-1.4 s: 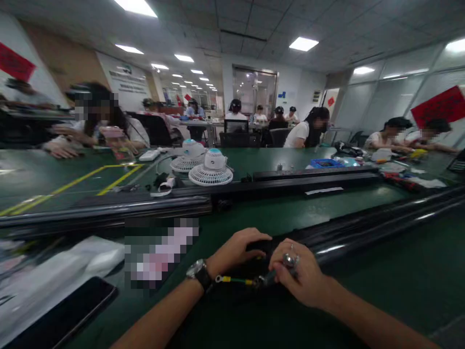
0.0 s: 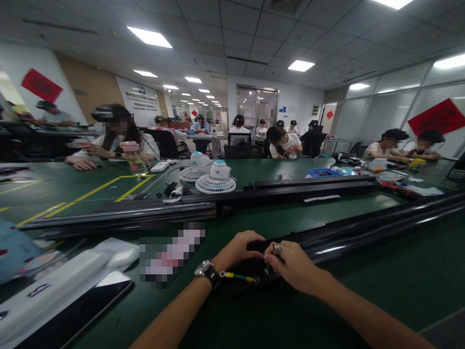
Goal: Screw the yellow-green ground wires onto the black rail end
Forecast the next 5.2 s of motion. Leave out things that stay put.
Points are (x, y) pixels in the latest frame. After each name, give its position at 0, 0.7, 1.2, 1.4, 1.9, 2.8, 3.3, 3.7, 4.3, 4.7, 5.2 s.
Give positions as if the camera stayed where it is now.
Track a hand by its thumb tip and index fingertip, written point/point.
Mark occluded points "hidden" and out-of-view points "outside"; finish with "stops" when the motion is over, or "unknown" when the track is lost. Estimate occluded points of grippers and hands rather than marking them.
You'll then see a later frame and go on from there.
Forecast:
metal screwdriver: (275, 254) (278, 252) (271, 266) (270, 266) (273, 264) (275, 262) (272, 267) (270, 271) (270, 271) (270, 270) (277, 263)
right hand: (266, 256)/(266, 263) (268, 260)/(268, 262) (264, 271)/(264, 272) (263, 271)/(264, 274) (264, 270)/(265, 271) (269, 266)/(267, 267) (266, 272)/(264, 274) (264, 275)/(262, 280) (265, 274)/(262, 276) (268, 271)/(266, 275) (270, 264)/(269, 269)

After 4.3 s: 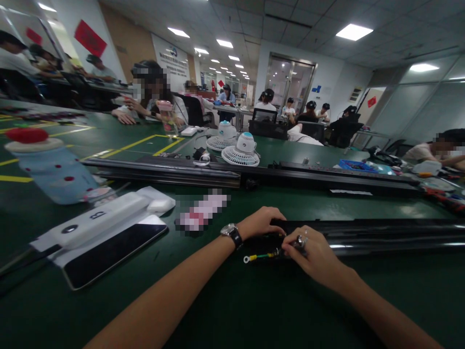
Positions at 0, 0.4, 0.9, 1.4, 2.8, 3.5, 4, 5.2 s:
metal screwdriver: (293, 245) (294, 245) (301, 239) (293, 250) (295, 251) (296, 250) (296, 243) (297, 248)
right hand: (288, 247)/(284, 248) (291, 245)/(288, 248) (295, 239)/(292, 244) (288, 248)/(286, 253) (290, 250)/(288, 253) (291, 249)/(290, 255) (292, 244)/(290, 249) (291, 249)/(290, 252)

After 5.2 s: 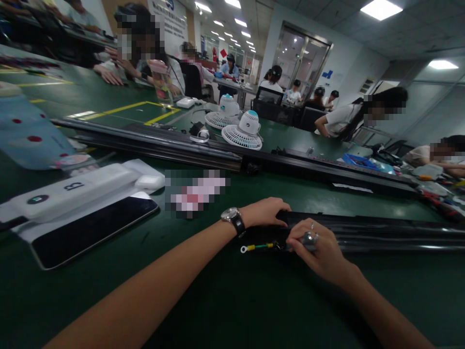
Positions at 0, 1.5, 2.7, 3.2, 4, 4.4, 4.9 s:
left hand: (287, 227)/(292, 216) (286, 227)/(291, 217) (285, 227)/(296, 215) (286, 216)/(289, 219) (283, 227)/(282, 224) stops

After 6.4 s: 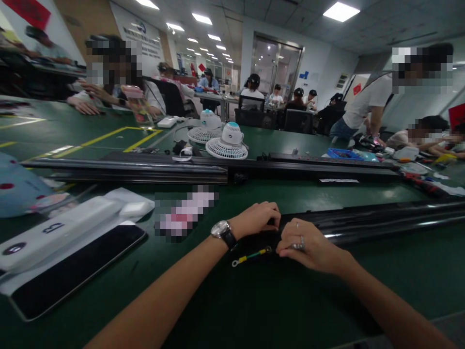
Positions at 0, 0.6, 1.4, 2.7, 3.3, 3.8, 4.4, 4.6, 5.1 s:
metal screwdriver: (289, 247) (288, 250) (294, 242) (293, 246) (290, 249) (300, 234) (296, 254) (303, 241) (299, 262)
left hand: (276, 231)/(276, 229) (276, 232)/(276, 230) (276, 232)/(275, 230) (270, 219)/(279, 220) (274, 223)/(277, 226) (273, 223)/(277, 226) (263, 223)/(274, 218) (253, 225)/(262, 221) (253, 232)/(262, 232)
right hand: (284, 255)/(282, 256) (285, 255)/(284, 256) (286, 246)/(285, 249) (285, 250)/(284, 252) (285, 253)/(283, 255) (296, 235)/(295, 239) (289, 254)/(288, 257) (292, 245)/(291, 249) (293, 258)/(291, 261)

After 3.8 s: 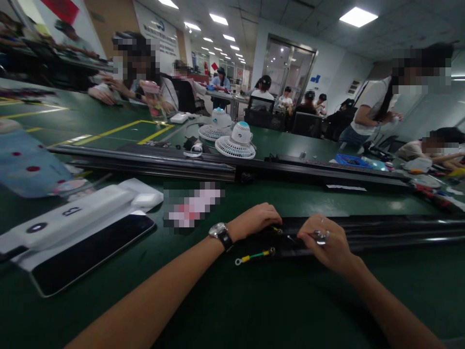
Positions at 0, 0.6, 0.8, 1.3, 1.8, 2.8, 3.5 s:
metal screwdriver: (307, 237) (302, 256) (309, 243) (304, 264) (307, 217) hidden (294, 212)
left hand: (279, 223)/(282, 227) (269, 222)/(281, 219) (259, 223)/(269, 220) (259, 231)/(268, 231) (275, 255)/(282, 249) (266, 260)/(269, 255) (272, 255)/(274, 251)
right hand: (302, 237)/(301, 241) (295, 255)/(293, 258) (298, 246)/(297, 251) (298, 259)/(296, 262) (301, 214)/(301, 220) unknown

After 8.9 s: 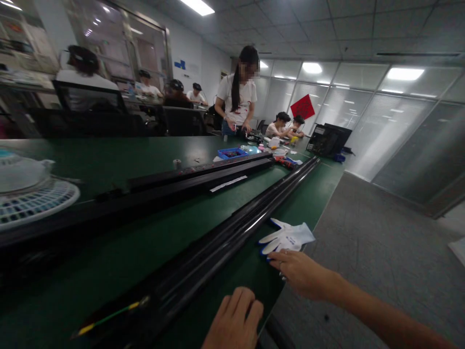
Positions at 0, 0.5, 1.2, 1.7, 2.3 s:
metal screwdriver: (282, 271) (313, 238) outside outside outside
white and blue work glove: (288, 238) (292, 256) (279, 346) (256, 331) (273, 325)
left hand: (247, 317)/(260, 311) (284, 275)/(287, 259) outside/(269, 343) outside/(248, 348) outside
right hand: (285, 272)/(266, 266) (303, 239)/(288, 243) outside outside outside

